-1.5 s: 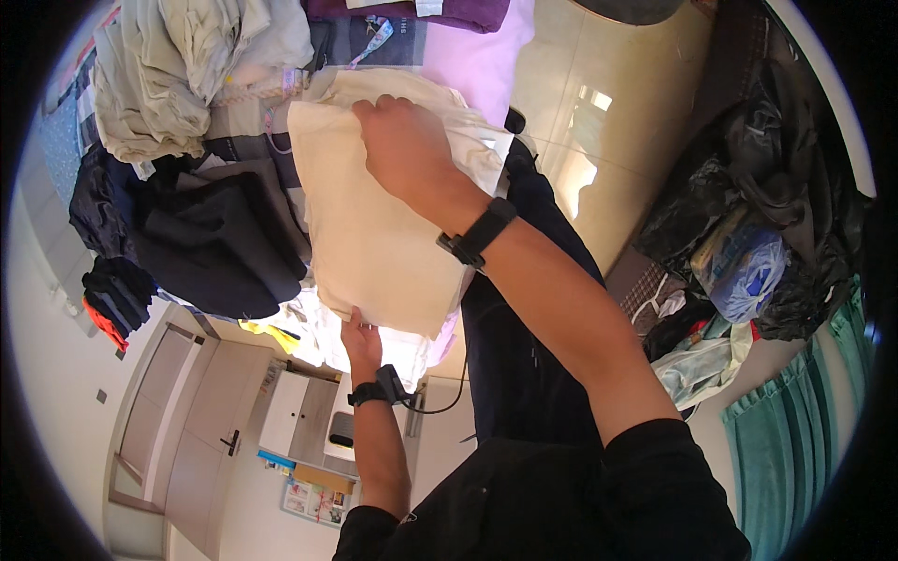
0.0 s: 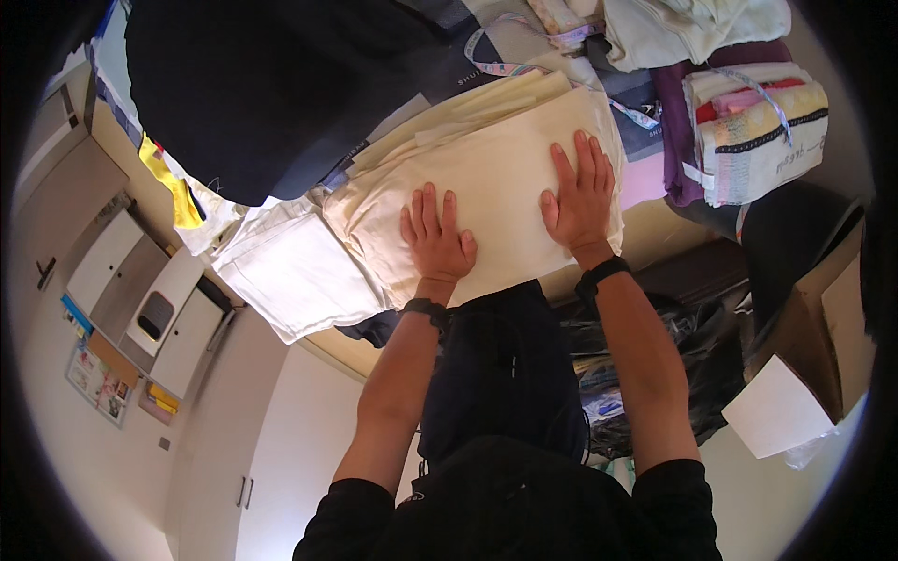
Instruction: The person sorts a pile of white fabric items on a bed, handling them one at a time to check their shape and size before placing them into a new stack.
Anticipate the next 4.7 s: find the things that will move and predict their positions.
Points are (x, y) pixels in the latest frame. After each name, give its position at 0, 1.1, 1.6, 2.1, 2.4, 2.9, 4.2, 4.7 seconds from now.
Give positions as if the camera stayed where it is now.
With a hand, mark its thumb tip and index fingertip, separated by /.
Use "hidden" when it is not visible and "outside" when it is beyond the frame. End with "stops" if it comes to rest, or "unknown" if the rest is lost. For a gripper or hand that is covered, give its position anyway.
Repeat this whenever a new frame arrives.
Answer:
stack of folded cream fabric: (477, 189) (479, 187) (488, 196) (481, 180) (479, 172) (492, 207) (511, 213) (498, 216)
left hand: (465, 226)/(446, 192) (442, 220)/(409, 178) (405, 183)/(385, 145) (435, 74)/(428, 75) (431, 70)/(425, 71) (476, 74)/(463, 65) (511, 127)/(487, 65) (469, 103)/(458, 70)
right hand: (546, 188)/(553, 146) (514, 308)/(561, 294) (568, 243)/(553, 221) (540, 248)/(565, 239) (530, 239)/(557, 236) (530, 274)/(556, 264) (545, 251)/(577, 238) (543, 279)/(580, 239)

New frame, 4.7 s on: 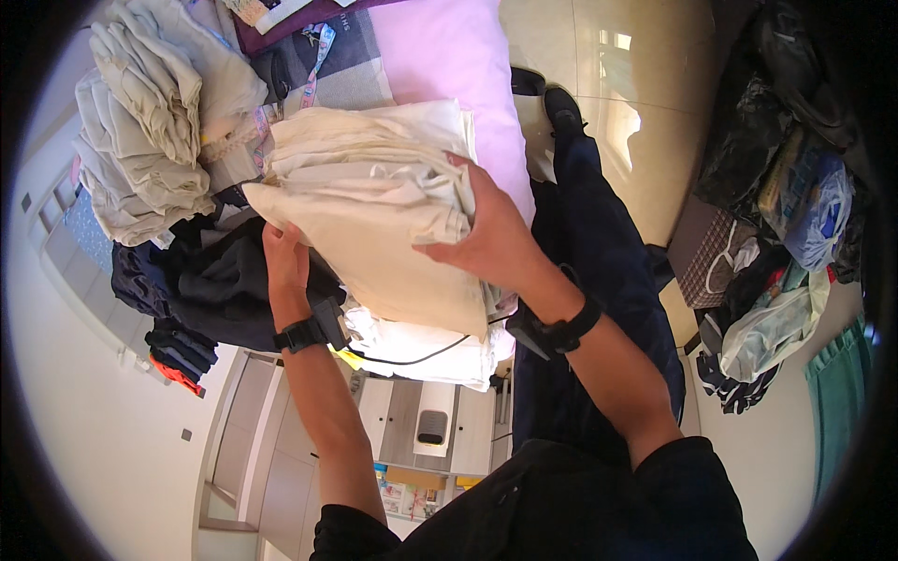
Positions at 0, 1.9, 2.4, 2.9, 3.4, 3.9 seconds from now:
stack of folded cream fabric: (379, 231) (349, 235) (368, 227) (356, 217) (374, 221) (348, 226)
right hand: (421, 244)/(445, 155) (402, 290)/(384, 225) (417, 259)/(414, 182) (414, 261)/(421, 187) (409, 225)/(432, 151) (394, 274)/(397, 212)

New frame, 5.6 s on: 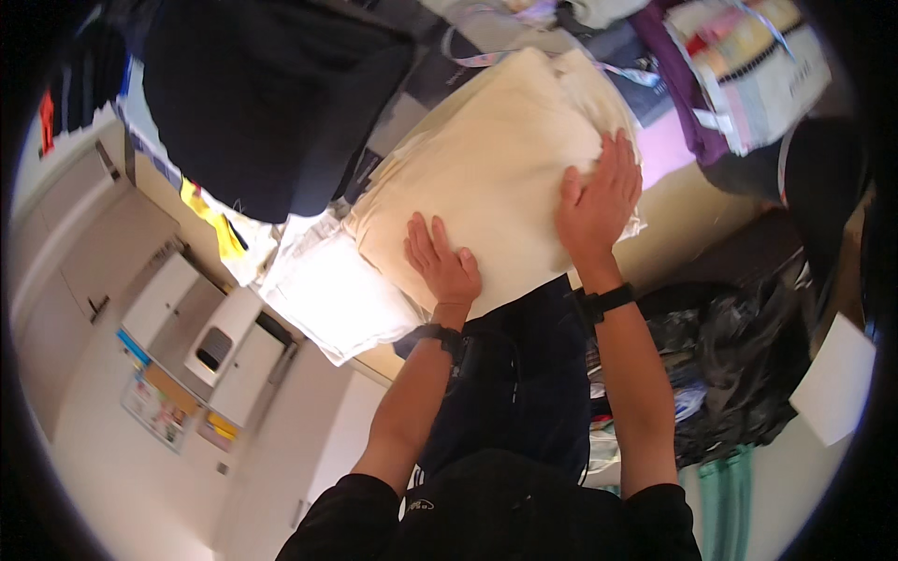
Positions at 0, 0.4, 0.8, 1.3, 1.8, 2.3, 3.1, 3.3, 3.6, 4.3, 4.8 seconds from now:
stack of folded cream fabric: (484, 182) (496, 183) (499, 180) (499, 181) (485, 205) stops
left hand: (470, 245)/(443, 216) (483, 244)/(460, 215) (476, 242)/(451, 214) (473, 239)/(445, 210) (541, 195)/(535, 217) (554, 168)/(549, 206) (557, 167)/(549, 206) (556, 167)/(550, 205) (555, 162)/(548, 203) (698, 357)/(616, 179) unknown
right hand: (582, 169)/(616, 139) (595, 168)/(627, 136) (583, 168)/(613, 137) (576, 162)/(605, 134) (615, 100)/(637, 52) unknown

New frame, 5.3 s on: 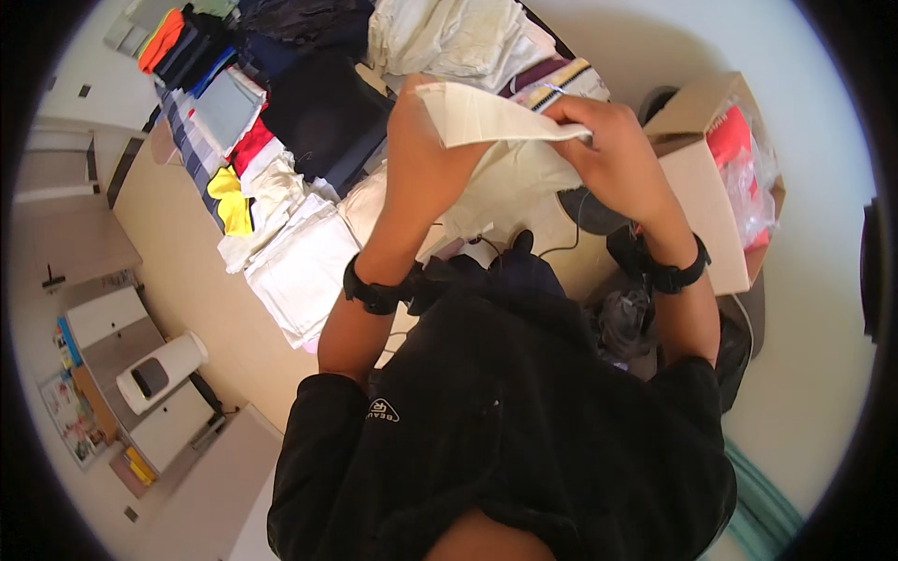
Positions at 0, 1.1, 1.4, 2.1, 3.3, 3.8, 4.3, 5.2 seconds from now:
thin off-white fabric piece: (505, 154) (636, 189) (546, 211) (422, 198) (424, 199) (417, 204) stops
left hand: (500, 132)/(462, 101) (518, 205)/(532, 182) (471, 237)/(466, 223) (367, 212)/(357, 207) (399, 224)/(396, 230) (432, 179)/(433, 189) (438, 111)/(443, 124) (451, 61)/(435, 51)
right hand: (550, 138)/(551, 125) (717, 132)/(704, 114) (603, 173)/(598, 169) (497, 180)/(507, 168) (494, 182)/(493, 174) (464, 67)/(459, 58) (389, 39)/(387, 26) (408, 44)/(398, 39)

